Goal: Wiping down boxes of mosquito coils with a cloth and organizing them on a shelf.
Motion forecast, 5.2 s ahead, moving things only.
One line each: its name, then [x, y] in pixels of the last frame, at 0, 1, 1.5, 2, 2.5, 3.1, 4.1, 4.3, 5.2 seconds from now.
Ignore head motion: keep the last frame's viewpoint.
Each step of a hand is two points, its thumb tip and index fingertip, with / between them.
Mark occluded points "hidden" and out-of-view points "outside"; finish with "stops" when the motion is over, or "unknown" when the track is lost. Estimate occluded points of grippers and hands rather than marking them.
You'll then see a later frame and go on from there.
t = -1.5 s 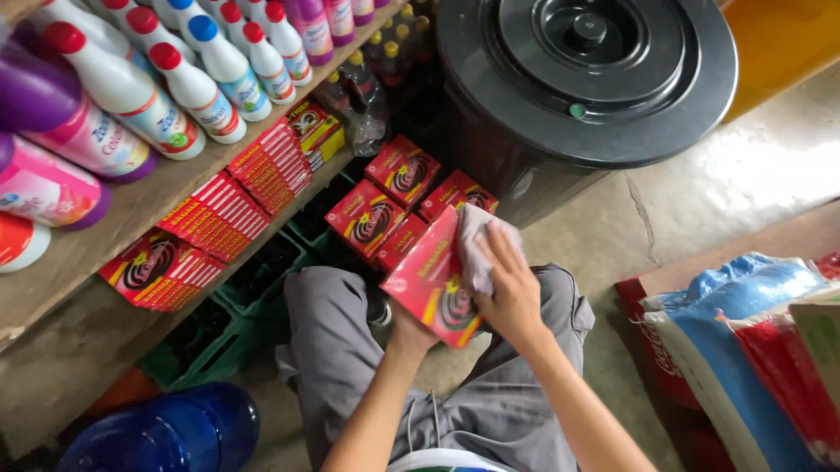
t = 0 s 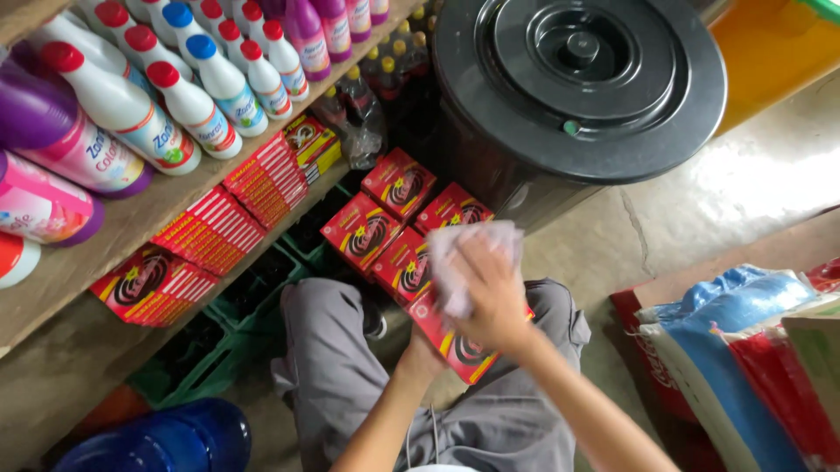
pale lilac cloth: [470, 260] [434, 306] [463, 270] [471, 252] [446, 265] [459, 276] [461, 312] [415, 326] [442, 266]
red mosquito coil box: [466, 325] [486, 325] [452, 342] [467, 334] [485, 304] [483, 310] [428, 266] [444, 288] [427, 311]
left hand: [430, 285]/[463, 267] [417, 315]/[440, 291] [424, 292]/[452, 278] [418, 288]/[444, 260] [427, 279]/[450, 259] [426, 282]/[454, 259] [413, 277]/[428, 263] [395, 305]/[431, 282] [416, 269]/[444, 247]
right hand: [443, 316]/[446, 260] [411, 351]/[409, 298] [432, 313]/[435, 266] [442, 286]/[446, 248] [433, 319]/[428, 258] [425, 312]/[434, 257] [457, 323]/[465, 279] [397, 368]/[402, 307] [428, 305]/[416, 259]

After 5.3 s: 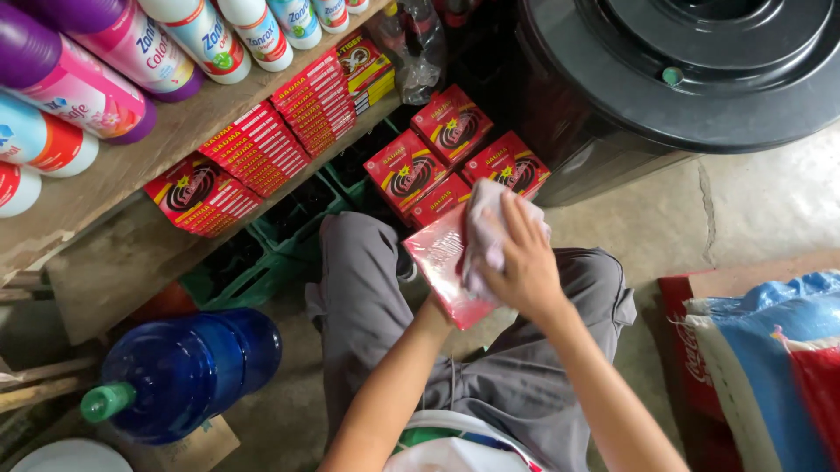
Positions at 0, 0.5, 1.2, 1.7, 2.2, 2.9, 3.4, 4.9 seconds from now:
pale lilac cloth: [493, 236] [483, 244] [500, 220] [491, 227] [489, 240] [481, 267] [459, 240] [521, 240]
red mosquito coil box: [457, 265] [466, 269] [464, 261] [447, 243] [443, 248] [443, 244] [455, 249] [489, 251]
left hand: [453, 227]/[494, 208] [474, 210]/[524, 195] [466, 204]/[520, 192] [457, 203]/[502, 182] [456, 206]/[492, 184] [449, 217]/[486, 199] [447, 230]/[467, 216] [447, 229]/[491, 223]
right hand: [474, 266]/[480, 211] [463, 274]/[470, 225] [465, 274]/[459, 231] [465, 265]/[468, 217] [475, 247]/[504, 204] [456, 300]/[473, 255] [440, 275]/[462, 217] [501, 275]/[510, 230]

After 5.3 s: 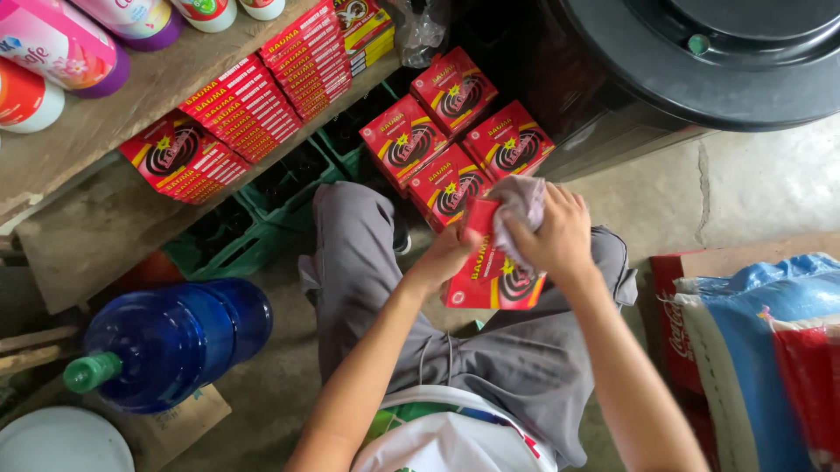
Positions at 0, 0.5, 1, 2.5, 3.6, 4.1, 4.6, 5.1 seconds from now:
pale lilac cloth: [518, 214] [520, 235] [501, 222] [519, 193] [543, 222] [544, 227] [495, 254] [496, 254]
red mosquito coil box: [493, 262] [478, 270] [484, 277] [471, 205] [485, 239] [467, 202] [469, 208] [460, 202]
left hand: [475, 239]/[499, 226] [484, 261]/[488, 234] [484, 258]/[493, 247] [418, 180]/[462, 169] [460, 212]/[464, 199] [427, 188]/[445, 177] [434, 202]/[477, 200] [428, 224]/[452, 209]
right hand: [503, 223]/[516, 185] [501, 239]/[510, 213] [486, 231]/[503, 204] [493, 222]/[518, 169] [531, 210]/[537, 199] [522, 228]/[533, 198] [479, 288]/[487, 236] [468, 262]/[505, 232]

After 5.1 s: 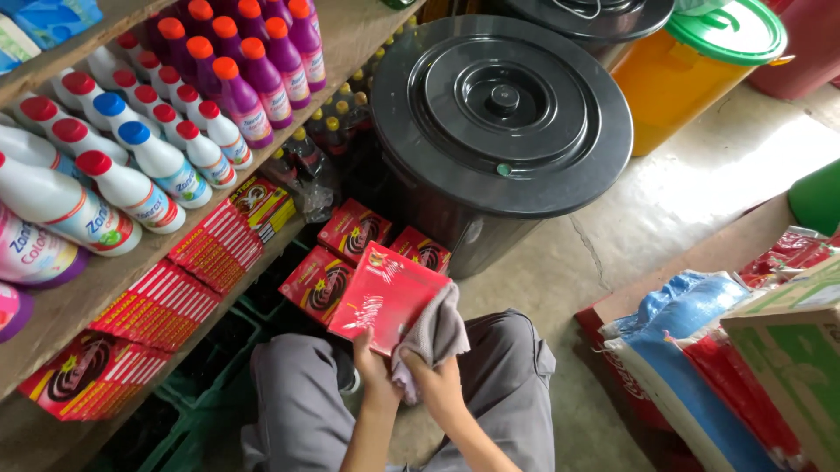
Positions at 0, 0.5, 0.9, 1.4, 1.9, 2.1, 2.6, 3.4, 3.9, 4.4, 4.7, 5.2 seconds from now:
pale lilac cloth: [433, 336] [442, 298] [439, 305] [435, 313] [419, 320] [431, 306] [414, 310] [467, 327] [416, 351] [412, 298] [435, 303] [391, 340]
red mosquito coil box: [390, 300] [396, 321] [411, 341] [422, 350] [423, 354] [423, 351] [437, 360] [411, 347] [397, 317] [426, 346] [442, 345] [467, 331]
left hand: [366, 330]/[386, 309] [353, 333]/[395, 304] [354, 323]/[403, 302] [372, 317]/[421, 302] [371, 332]/[413, 314] [371, 324]/[414, 305] [392, 323]/[420, 312] [362, 331]/[393, 316] [416, 322]/[382, 303] [385, 319]/[409, 288] [407, 325]/[427, 299] [394, 347]/[412, 315]
right hand: [410, 352]/[435, 314] [435, 319]/[444, 283] [425, 353]/[426, 299] [422, 361]/[423, 305] [412, 370]/[405, 314] [415, 349]/[415, 295] [405, 342]/[408, 291] [451, 329]/[450, 303] [401, 378]/[417, 314] [401, 345]/[400, 286] [426, 349]/[414, 298] [390, 394]/[368, 340]

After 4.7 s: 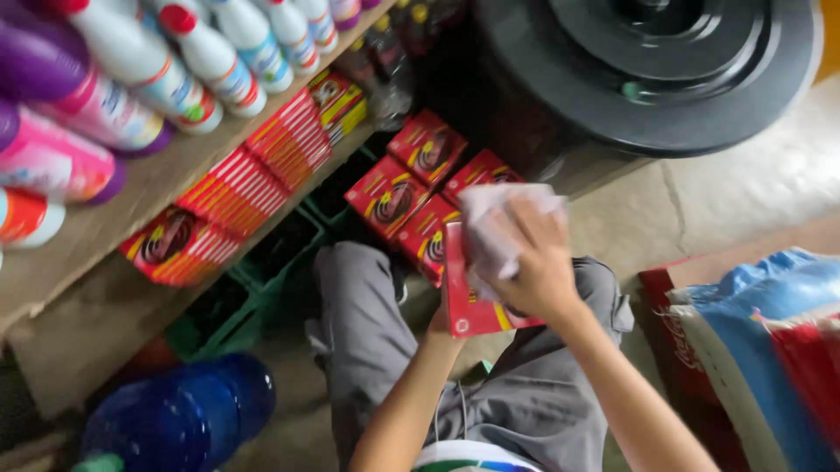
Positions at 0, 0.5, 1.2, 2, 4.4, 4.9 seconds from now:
pale lilac cloth: [504, 236] [448, 264] [524, 239] [457, 262] hidden hidden
red mosquito coil box: [491, 279] [512, 272] [426, 258] [454, 236] [165, 242] [172, 236]
left hand: [459, 252]/[485, 230] [443, 271]/[468, 243] [387, 227]/[431, 214] [410, 243]/[461, 231] [176, 243]/[153, 243] [180, 249]/[162, 247]
right hand: [482, 281]/[483, 225] [437, 316]/[425, 259] [510, 242]/[511, 227] [461, 293]/[448, 245] unknown

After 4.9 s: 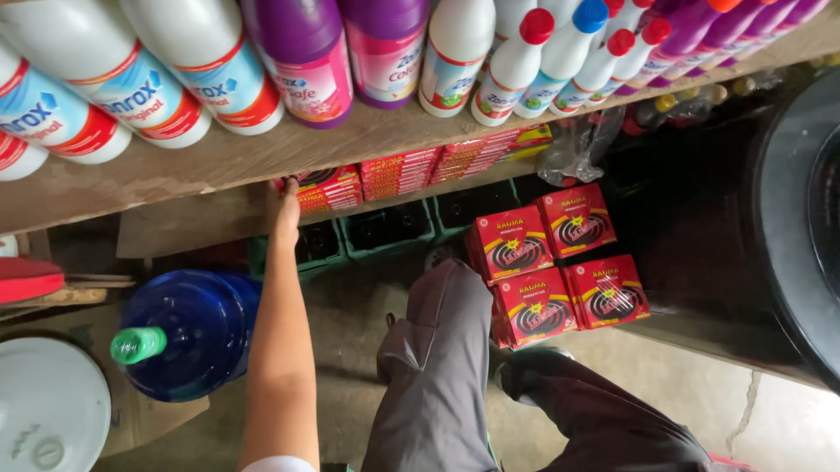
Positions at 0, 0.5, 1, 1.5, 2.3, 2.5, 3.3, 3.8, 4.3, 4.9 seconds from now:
pale lilac cloth: hidden outside outside outside outside outside [654, 395] [680, 431] [699, 429] [694, 453]
red mosquito coil box: [513, 243] [513, 243] [513, 243] [479, 239] [478, 242] [482, 240] [613, 358] [609, 407] [629, 395] [614, 409]
left hand: [292, 178]/[276, 166] [285, 186]/[287, 182] [466, 252]/[468, 238] [469, 249]/[462, 243] [463, 249]/[450, 248] [464, 248]/[453, 244] [580, 355]/[587, 330] [594, 366]/[649, 390] [613, 362]/[671, 388] [592, 361]/[648, 388]

